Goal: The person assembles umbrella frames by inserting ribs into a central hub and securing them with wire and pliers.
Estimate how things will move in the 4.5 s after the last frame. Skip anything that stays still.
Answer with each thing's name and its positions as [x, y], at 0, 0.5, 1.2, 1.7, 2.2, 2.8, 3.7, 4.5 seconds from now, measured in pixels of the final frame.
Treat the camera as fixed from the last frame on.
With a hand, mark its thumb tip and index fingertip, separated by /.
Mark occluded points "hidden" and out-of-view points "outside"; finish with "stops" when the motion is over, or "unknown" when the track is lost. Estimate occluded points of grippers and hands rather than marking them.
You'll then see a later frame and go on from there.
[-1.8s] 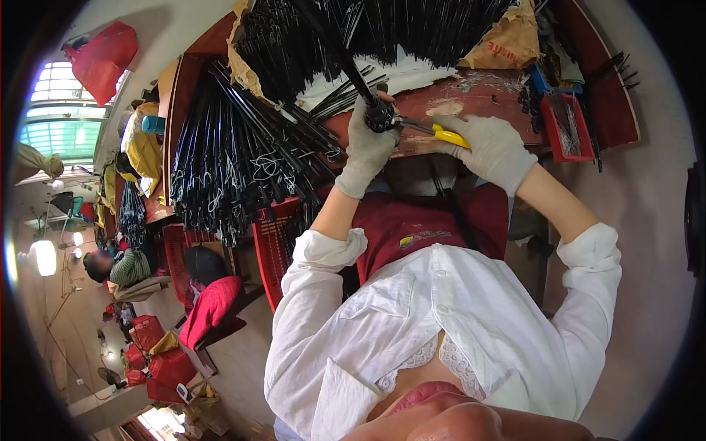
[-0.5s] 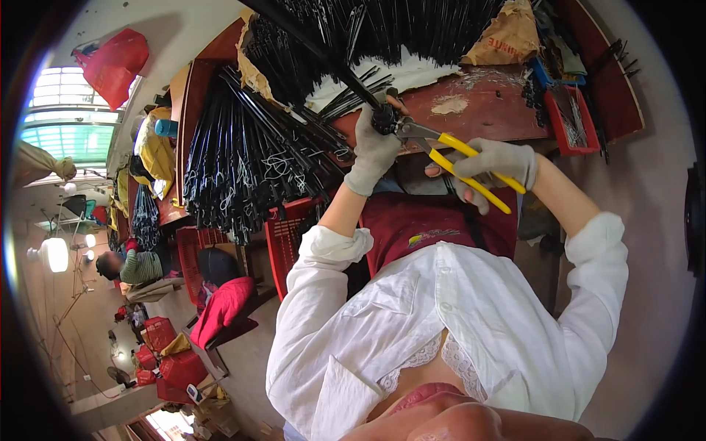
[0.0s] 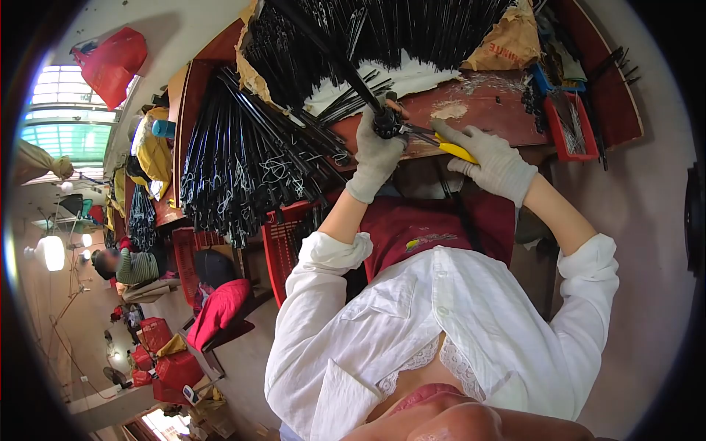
yellow-handled pliers: [447, 146] [447, 148] [457, 146] [459, 141] [472, 133] stops
black umbrella frame with shaft: [381, 114] [382, 121] [389, 121] [395, 117] [381, 141] [446, 136] [389, 148] [387, 155]
left hand: [407, 133]/[396, 109] [408, 138]/[402, 113] [412, 134]/[406, 112] [416, 138]/[417, 110] [392, 143]/[359, 124] [440, 153]/[417, 115] [392, 152]/[382, 126] [400, 162]/[388, 138]
right hand: [450, 166]/[441, 127] [442, 172]/[446, 161] [450, 173]/[458, 179] [452, 158]/[459, 151] [439, 150]/[424, 162] [442, 158]/[441, 135] [408, 167]/[399, 133] [420, 173]/[403, 140]

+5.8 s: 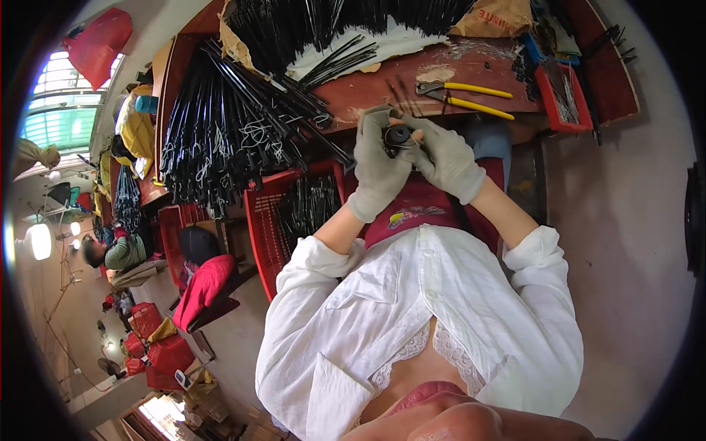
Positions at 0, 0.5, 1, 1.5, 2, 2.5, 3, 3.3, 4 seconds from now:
black umbrella frame with shaft: [397, 138] [398, 132] [399, 118] [402, 115] [398, 115] [399, 109] [402, 117] [395, 113] [367, 118]
left hand: [418, 139]/[398, 117] [400, 143]/[392, 92] [398, 125]/[396, 93] [426, 126]/[405, 99] [411, 120]/[401, 92] [414, 118]/[405, 88] [411, 113]/[406, 101] [415, 114]/[413, 103] [385, 109]/[373, 107]
right hand: [410, 149]/[406, 113] [435, 143]/[424, 139] [409, 142]/[413, 133] [415, 128]/[420, 129] [412, 133]/[415, 138] [414, 127]/[415, 128] [411, 126]/[413, 127] [411, 126]/[411, 125] [458, 102]/[453, 77]

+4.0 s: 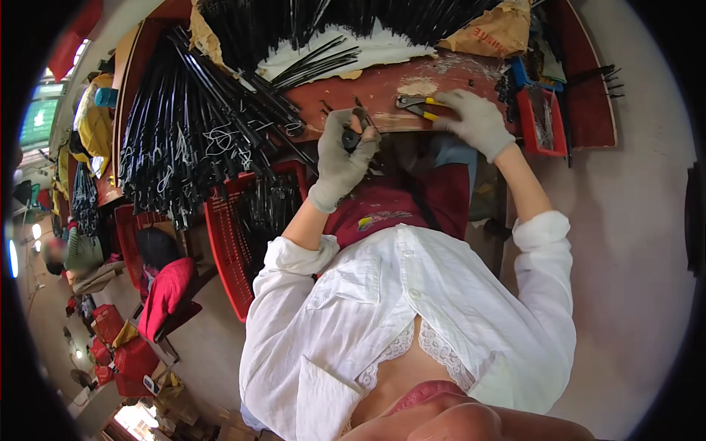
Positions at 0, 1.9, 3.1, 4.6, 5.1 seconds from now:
yellow-handled pliers: [430, 107] [429, 177] [423, 152] [453, 110] [453, 110]
black umbrella frame with shaft: [352, 139] [357, 148] [366, 144] [413, 130] [395, 146]
left hand: [372, 131]/[359, 127] [380, 175]/[390, 135] [394, 170]/[402, 138] [383, 126]/[380, 18] [422, 148]/[411, 136]
right hand: [443, 123]/[440, 96] [463, 199]/[445, 160] [435, 171]/[421, 140] [410, 175]/[410, 131] [536, 70]/[535, 66]

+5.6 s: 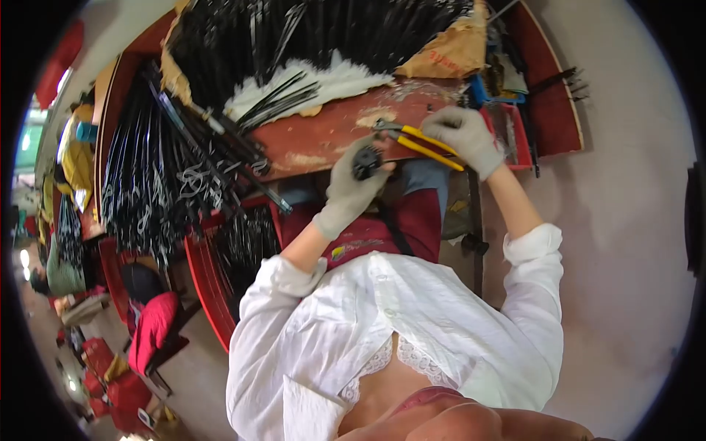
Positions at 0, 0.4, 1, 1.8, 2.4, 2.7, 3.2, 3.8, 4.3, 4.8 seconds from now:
black umbrella frame with shaft: [367, 162] [352, 196] [294, 194] [325, 206] [176, 325] [227, 270] [250, 269] hidden hidden hidden
bunch of black umbrella ribs: hidden hidden hidden hidden hidden hidden [343, 38] [350, 41] [356, 48] [339, 106]
left hand: [388, 167]/[380, 147] [369, 199]/[349, 163] [316, 194]/[293, 170] [350, 207]/[333, 171] [223, 272]/[206, 265] [234, 282]/[222, 278] [244, 264]/[233, 255] [330, 77]/[331, 68] [347, 69]/[355, 62] [335, 143]/[346, 139]
right hand: [432, 128]/[430, 123] [369, 150]/[368, 154] [327, 194]/[318, 179] [315, 187]/[327, 197] [370, 70]/[358, 59] [375, 68]/[363, 62] [358, 62]/[346, 58] [356, 72]/[355, 65] [371, 96]/[365, 82] [341, 117]/[336, 124]

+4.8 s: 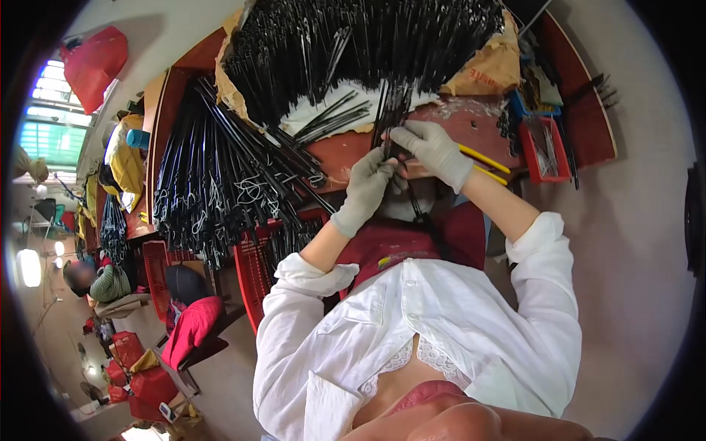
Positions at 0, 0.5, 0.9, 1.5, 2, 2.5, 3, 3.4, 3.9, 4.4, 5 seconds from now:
bunch of black umbrella ribs: [392, 123] [406, 209] [405, 206] [400, 208] [406, 207] [423, 146] [408, 106] [412, 157] [412, 213] [410, 173] [413, 204]
left hand: [389, 158]/[399, 154] [382, 189]/[380, 163] [402, 174]/[391, 138] [400, 185]/[375, 143] [373, 211]/[353, 191] [412, 203]/[420, 202] [396, 152]/[403, 136] [401, 208]/[417, 211] [426, 183]/[430, 153] [359, 176]/[352, 146] [413, 160]/[417, 152]
right hand: [395, 134]/[390, 140] [406, 236]/[401, 224] [405, 250]/[401, 241] [406, 245]/[406, 240] [407, 250]/[404, 242] [422, 159]/[408, 160] [398, 131]/[400, 133] [410, 145]/[398, 148] [403, 255]/[399, 248] [407, 218]/[406, 210] [412, 267]/[406, 261]

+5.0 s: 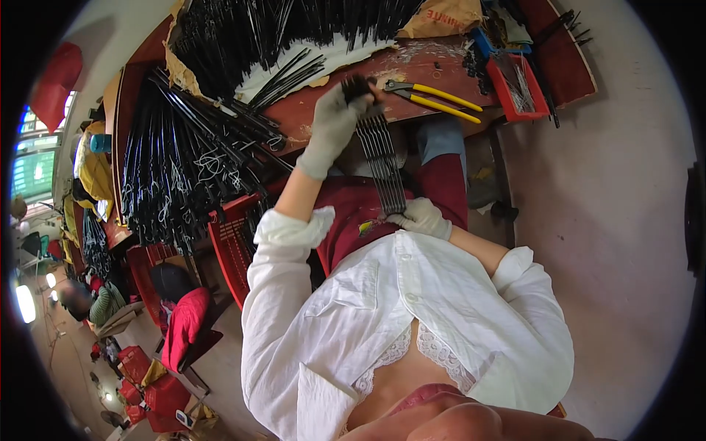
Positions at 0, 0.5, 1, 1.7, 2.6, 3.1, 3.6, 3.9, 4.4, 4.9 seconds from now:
bunch of black umbrella ribs: [377, 149] [375, 134] [369, 122] [382, 124] [375, 120] [373, 122] [373, 120] [375, 125] [371, 125] [397, 134]
left hand: [370, 100]/[374, 91] [367, 116]/[372, 101] [365, 97]/[371, 85] [376, 97]/[379, 86] [365, 100]/[371, 87] [360, 100]/[369, 87] [359, 99]/[370, 86] [359, 102]/[364, 85] [353, 103]/[365, 91] [392, 122]/[396, 110]
right hand: [387, 220]/[380, 214] [506, 81]/[508, 77] [492, 78]/[491, 71] [401, 95]/[392, 81] [394, 93]/[377, 79] [385, 101]/[366, 81] [392, 94]/[364, 80] [386, 95]/[357, 85] [381, 98]/[358, 85] [404, 108]/[405, 99]

